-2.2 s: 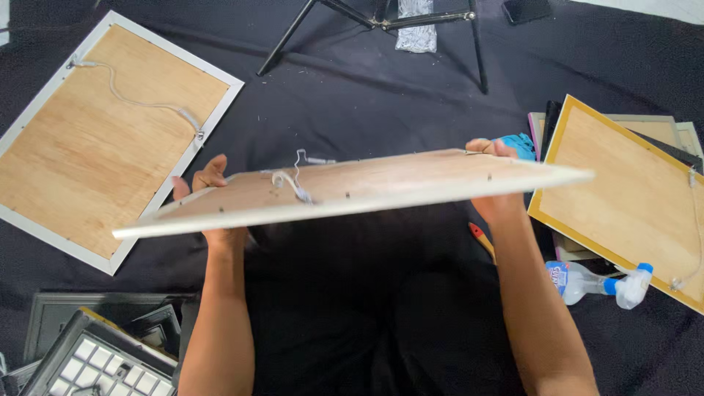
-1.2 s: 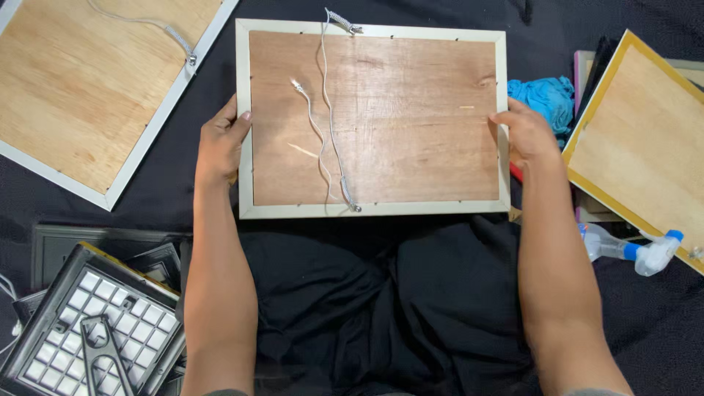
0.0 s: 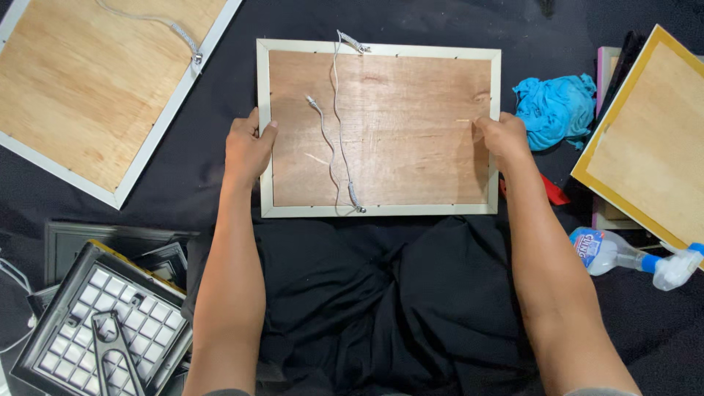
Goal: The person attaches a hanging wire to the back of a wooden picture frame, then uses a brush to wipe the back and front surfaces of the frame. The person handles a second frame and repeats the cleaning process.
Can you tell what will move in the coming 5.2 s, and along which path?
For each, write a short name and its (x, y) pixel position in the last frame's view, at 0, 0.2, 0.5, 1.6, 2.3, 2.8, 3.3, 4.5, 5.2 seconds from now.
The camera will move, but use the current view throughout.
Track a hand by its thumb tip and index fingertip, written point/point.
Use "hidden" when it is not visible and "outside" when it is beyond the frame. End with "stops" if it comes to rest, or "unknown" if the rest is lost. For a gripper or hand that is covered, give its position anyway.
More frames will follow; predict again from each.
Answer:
white hanging cord: (339, 132) (340, 131) (341, 128) (327, 138) (335, 144) (340, 147) (353, 151) (336, 154) (347, 153)
left hand: (274, 125)/(271, 118) (272, 120)/(265, 125) (278, 127)/(260, 100) (347, 194)/(325, 191) (354, 191)/(338, 195) (365, 183)/(351, 208) (357, 198)/(359, 193) (360, 187)/(343, 190) (347, 201)/(349, 196)
right hand: (478, 120)/(476, 122) (481, 120)/(479, 123) (481, 117)/(481, 125) (458, 174)/(461, 171) (368, 207)/(368, 198) (353, 208)/(361, 205) (364, 197)/(363, 192) (368, 214)/(367, 211) (365, 203)/(366, 199)

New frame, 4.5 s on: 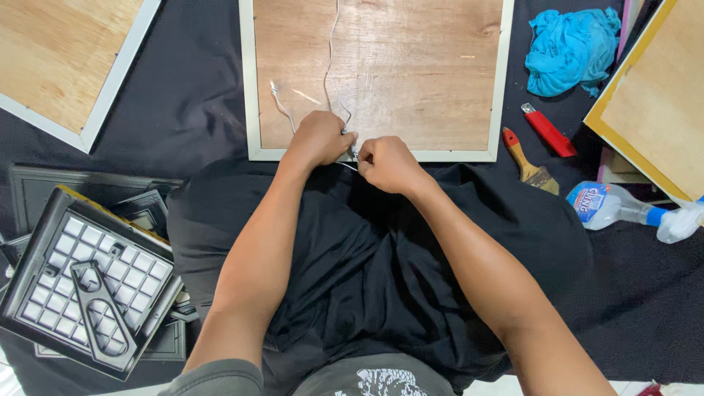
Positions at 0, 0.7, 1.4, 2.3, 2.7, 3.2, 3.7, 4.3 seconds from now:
white hanging cord: (329, 97) (341, 95) stops
left hand: (355, 136)/(337, 140) (341, 150)/(344, 144) (340, 143)/(342, 136) stops
right hand: (363, 164)/(363, 161) (360, 152)/(361, 148) (355, 156)/(355, 151) (349, 155)/(356, 150) (349, 155)/(359, 150) (358, 154)/(361, 150) (355, 158)/(359, 152) (350, 156)/(358, 150)

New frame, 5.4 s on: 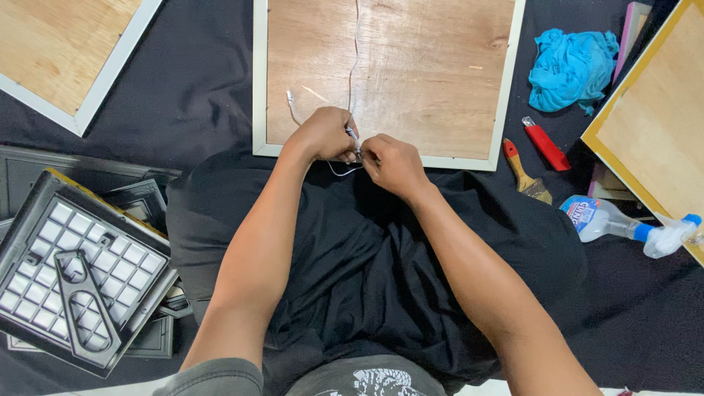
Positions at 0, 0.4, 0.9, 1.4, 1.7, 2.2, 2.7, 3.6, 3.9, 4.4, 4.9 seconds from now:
right hand: (364, 155)/(365, 152) (363, 154)/(369, 150) (367, 155)/(367, 150) (365, 156)/(368, 151) (368, 157)/(368, 150) (369, 159)/(372, 152) (368, 158)/(370, 156) (371, 150)/(367, 144) (377, 135)/(378, 126) (371, 153)/(368, 144) (368, 153)/(365, 147)

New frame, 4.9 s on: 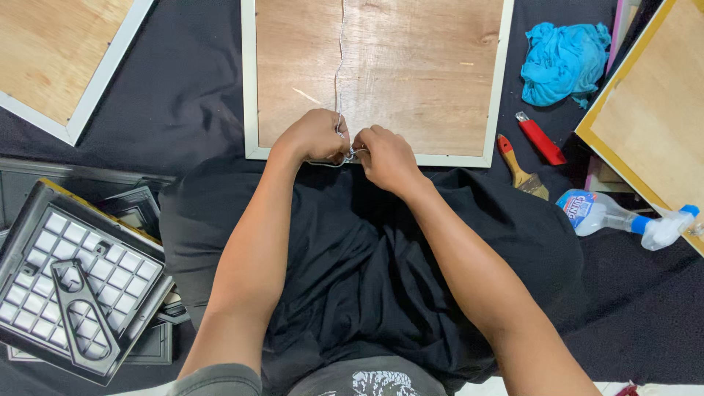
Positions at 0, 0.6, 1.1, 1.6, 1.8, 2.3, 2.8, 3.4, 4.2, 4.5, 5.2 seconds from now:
white hanging cord: (336, 96) (335, 96) (336, 95) (336, 97) (335, 97) (336, 95) (335, 97) (343, 106) (341, 114) (338, 112) (337, 104)
left hand: (340, 149)/(341, 146) (343, 148)/(343, 148) (344, 148)/(342, 148) (343, 149)/(343, 148) (344, 148)/(343, 147) (345, 147)/(344, 148) (346, 142)/(345, 142) (358, 122)/(351, 128) (349, 136)/(342, 140) stops
right hand: (362, 153)/(359, 147) (370, 146)/(363, 126) (386, 128)/(387, 117) (360, 154)/(355, 147) (367, 149)/(362, 142) (391, 131)/(391, 125) (396, 165)/(390, 160) (347, 155)/(357, 148) (354, 154)/(360, 150) (357, 152)/(365, 148) (383, 153)/(378, 156)

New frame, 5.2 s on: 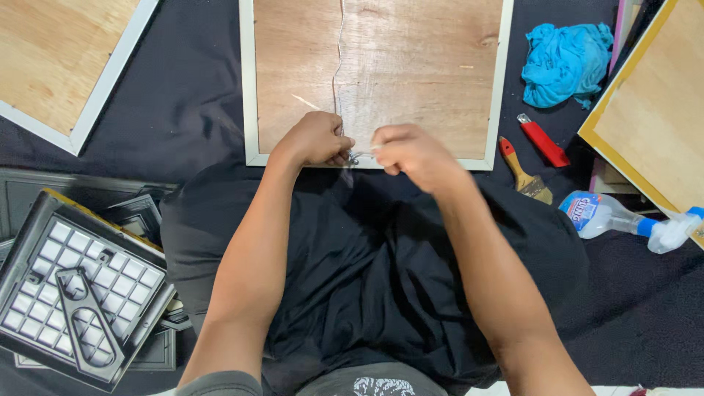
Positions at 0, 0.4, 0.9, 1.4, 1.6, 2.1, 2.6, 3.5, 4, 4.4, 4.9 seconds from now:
white hanging cord: (337, 110) (333, 113) (336, 107) (341, 106) (356, 106) (356, 93) (362, 88) (363, 95) (358, 96) (359, 97) (364, 95)
left hand: (351, 141)/(338, 146) (351, 134)/(339, 143) (352, 133)/(336, 144) (360, 133)/(356, 132) (336, 160)/(331, 148) (348, 162)/(347, 133) (344, 152)/(342, 125) (284, 122)/(244, 82) (346, 153)/(346, 143) (339, 158)/(335, 165) (277, 99)/(281, 79)
right hand: (383, 158)/(378, 161) (370, 255)/(334, 243) (346, 163)/(354, 157) (352, 144)/(360, 140) (350, 137)/(356, 139) (349, 127)/(354, 134) (354, 120)/(352, 135) (358, 119)/(355, 140) (356, 123)/(351, 142) (356, 123)/(354, 144) (362, 121)/(359, 142)

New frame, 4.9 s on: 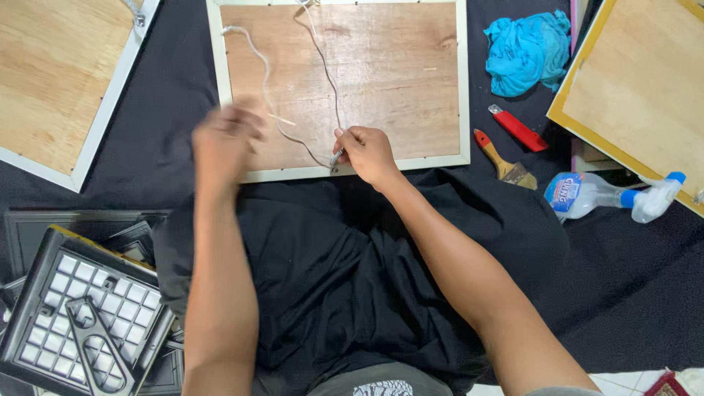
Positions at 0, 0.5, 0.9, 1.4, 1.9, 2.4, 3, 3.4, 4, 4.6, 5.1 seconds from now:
white hanging cord: (337, 106) (329, 105) (332, 107) (335, 104) (339, 105) (340, 111) (336, 104) (331, 104) (342, 106) (336, 99) (326, 92)
left hand: (252, 119)/(254, 100) (345, 168)/(334, 146) (329, 163)/(334, 147) (329, 168)/(324, 160) (313, 138)/(312, 134) (261, 117)/(264, 116) (334, 161)/(332, 138) (334, 165)/(333, 155) (291, 135)/(300, 148) (315, 149)/(303, 115) (325, 149)/(319, 153)
right hand: (338, 130)/(338, 151) (331, 136)/(332, 153) (335, 132)/(337, 148) (336, 130)/(337, 148) (339, 129)/(339, 150) (337, 130)/(336, 150) (340, 127)/(339, 142) (340, 127)/(338, 146) (348, 124)/(343, 143) (337, 126)/(337, 146) (333, 134)/(328, 120)

